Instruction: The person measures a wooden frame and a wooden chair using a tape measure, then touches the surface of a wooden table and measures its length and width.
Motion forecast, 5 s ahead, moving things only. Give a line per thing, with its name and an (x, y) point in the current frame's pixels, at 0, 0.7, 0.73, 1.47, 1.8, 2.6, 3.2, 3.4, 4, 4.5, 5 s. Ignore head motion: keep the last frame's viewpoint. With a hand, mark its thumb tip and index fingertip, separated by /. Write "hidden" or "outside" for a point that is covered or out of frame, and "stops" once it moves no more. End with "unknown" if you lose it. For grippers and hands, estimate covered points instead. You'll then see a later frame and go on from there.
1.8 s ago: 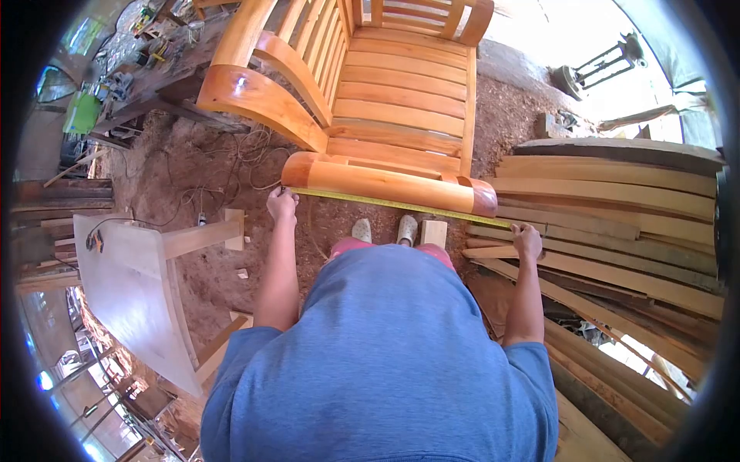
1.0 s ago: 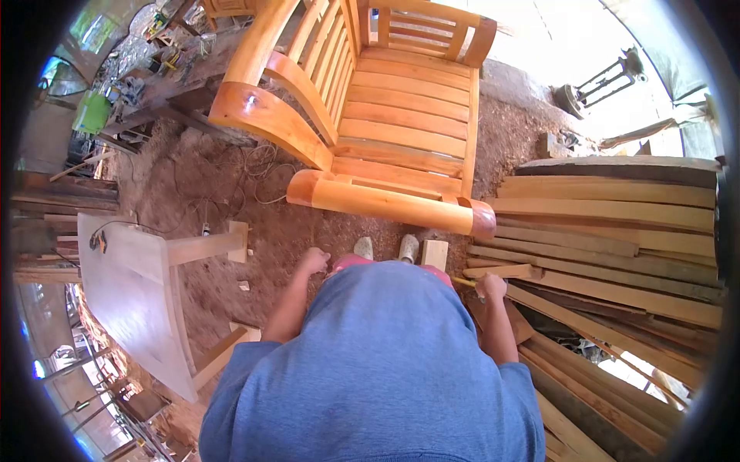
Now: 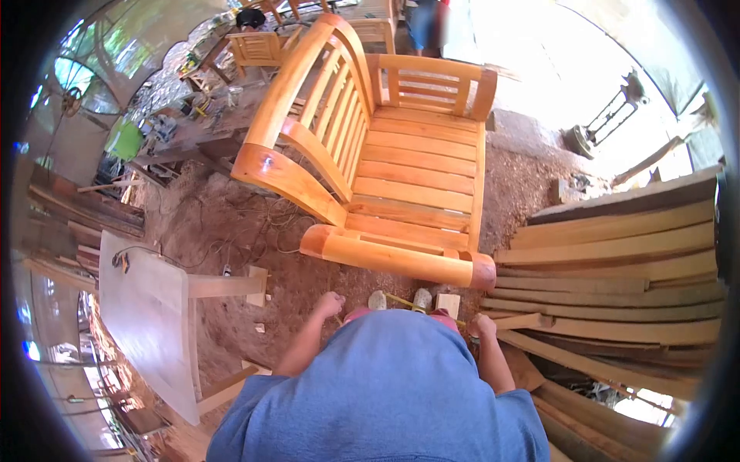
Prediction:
yellow tape measure: (474, 330) (405, 298) (405, 297) (421, 289) (372, 316) (282, 408) (240, 398) (224, 412) (199, 438) (180, 440) (168, 441)
left hand: (344, 299)/(341, 306) (355, 311)/(352, 319) (355, 312)/(353, 320) (349, 321)/(348, 326) (332, 352)/(332, 355) (280, 426)/(280, 420) (323, 453)/(326, 452) (282, 457)/(287, 456) outside outside outside
right hand: (471, 327)/(474, 323) (476, 318)/(478, 315) (476, 317)/(477, 315) (461, 312)/(463, 309) (392, 302)/(396, 300) (278, 415)/(284, 414) (239, 405)/(242, 402) (225, 420)/(228, 417) (199, 441)/(202, 441) (197, 403)/(198, 400) (169, 444)/(170, 444)

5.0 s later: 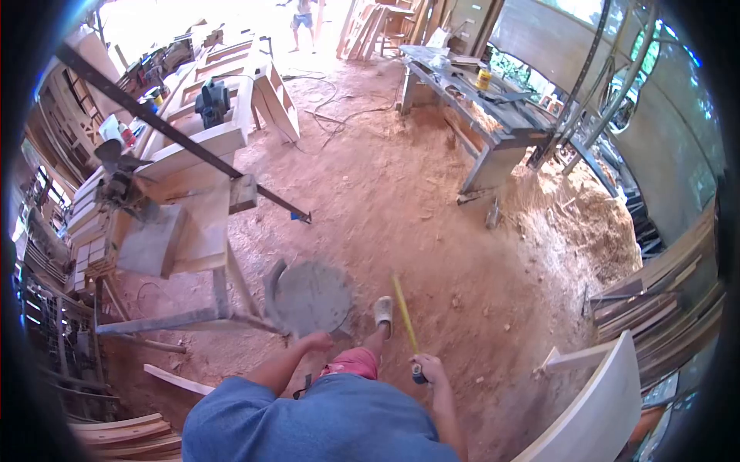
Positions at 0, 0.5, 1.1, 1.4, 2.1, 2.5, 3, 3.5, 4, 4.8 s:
yellow tape measure: (419, 372) (445, 251) (471, 183) (469, 143) (393, 95) (339, 58) (285, 58) (257, 45) (253, 43) (270, 56)
left hand: (335, 347)/(330, 350) (412, 217)/(414, 229) (347, 130)/(350, 139) (332, 113)/(336, 121) (319, 115)/(318, 121) (306, 119)/(312, 120) (325, 107)/(331, 108) (320, 108)/(324, 109) (326, 109)/(331, 110) (328, 109)/(333, 110)
right hand: (415, 359)/(412, 362) (432, 241)/(431, 248) (460, 199)/(462, 204) (463, 165)/(466, 170) (389, 95)/(391, 96) (334, 57)/(335, 58) (284, 57)/(284, 58) (260, 47)/(260, 48) (255, 45)/(255, 46) (268, 58)/(269, 59)

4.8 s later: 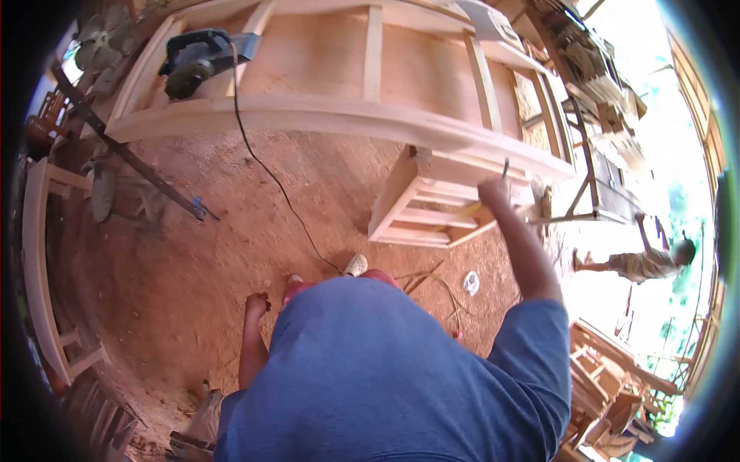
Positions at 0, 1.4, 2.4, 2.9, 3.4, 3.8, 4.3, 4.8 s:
yellow tape measure: (490, 194) (250, 190) (575, 192) (591, 188) (584, 188) (588, 188) (599, 193) (609, 207)
left hand: (266, 292)/(268, 300) (252, 320)/(253, 322) (300, 276)/(302, 286) (350, 295)/(352, 304) (368, 298)/(369, 308) (382, 298)/(382, 309) (377, 306)/(379, 317) (377, 313)/(383, 321)
right hand: (482, 190)/(482, 193) (231, 179)/(236, 185) (569, 184)/(573, 188) (587, 182)/(591, 187) (580, 182)/(584, 187) (585, 183)/(588, 187) (595, 187)/(598, 191) (607, 199)/(608, 205)

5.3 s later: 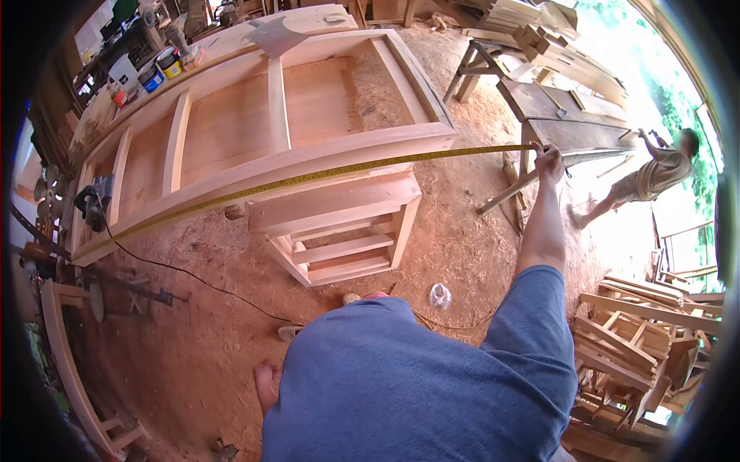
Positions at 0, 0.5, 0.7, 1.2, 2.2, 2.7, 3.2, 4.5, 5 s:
yellow tape measure: (543, 151) (534, 154) (529, 150) (525, 143) (366, 275) (417, 283) (397, 279) (440, 139) (436, 148)
left hand: (266, 356)/(274, 366) (267, 355)/(273, 365) (268, 355)/(274, 364) (270, 357)/(277, 363) (276, 358)/(283, 364) (277, 362)/(282, 366) (274, 359)/(280, 368) (190, 212)/(176, 195) (212, 217)/(189, 192)
right hand: (533, 143)/(545, 149) (522, 145)/(533, 151) (520, 143)/(531, 150) (522, 145)/(531, 146) (349, 276)/(354, 279) (407, 284)/(409, 283) (387, 285)/(395, 281) (428, 146)/(450, 122) (427, 154)/(439, 131)

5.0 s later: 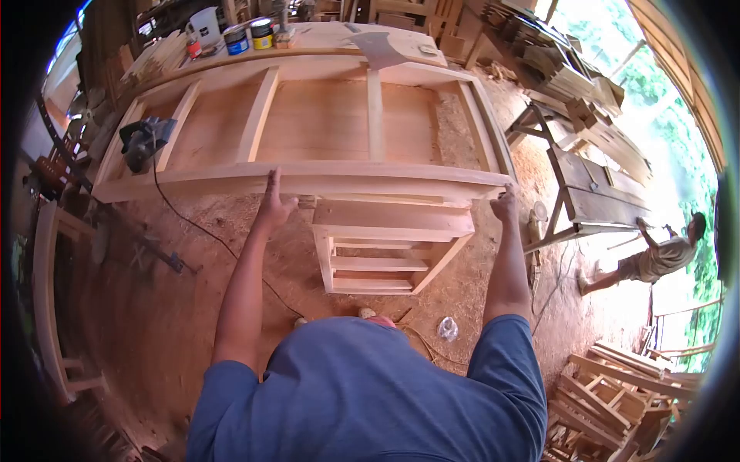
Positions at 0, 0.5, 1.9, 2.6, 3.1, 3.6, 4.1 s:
left hand: (294, 199)/(277, 168) (301, 211)/(284, 170) (322, 196)/(301, 165) (323, 201)/(297, 169) unknown
right hand: (494, 200)/(506, 183) (489, 209)/(507, 187) (488, 211)/(506, 189) (488, 213)/(492, 204) (491, 210)/(507, 187) stops

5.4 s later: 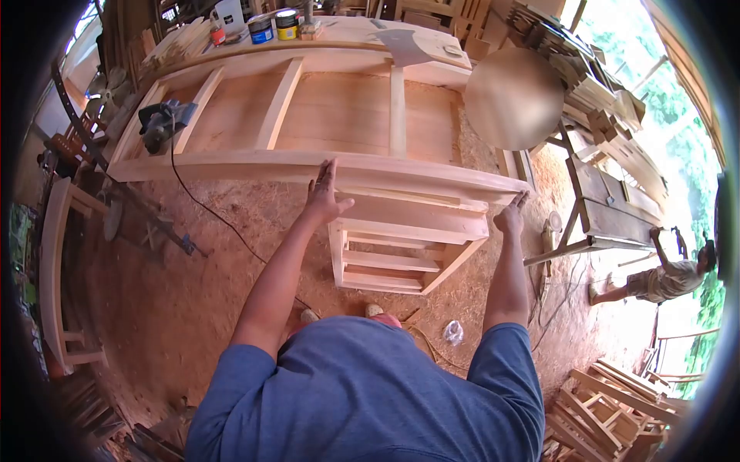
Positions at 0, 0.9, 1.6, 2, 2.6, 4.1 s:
yellow tape measure: hidden (394, 161) (397, 163) (397, 164) (275, 263) (127, 254)
right hand: (503, 216)/(527, 192) (382, 167)/(390, 143) (390, 170)/(399, 143) (380, 169)/(410, 141) (260, 262)/(267, 259) (125, 261)/(128, 260)

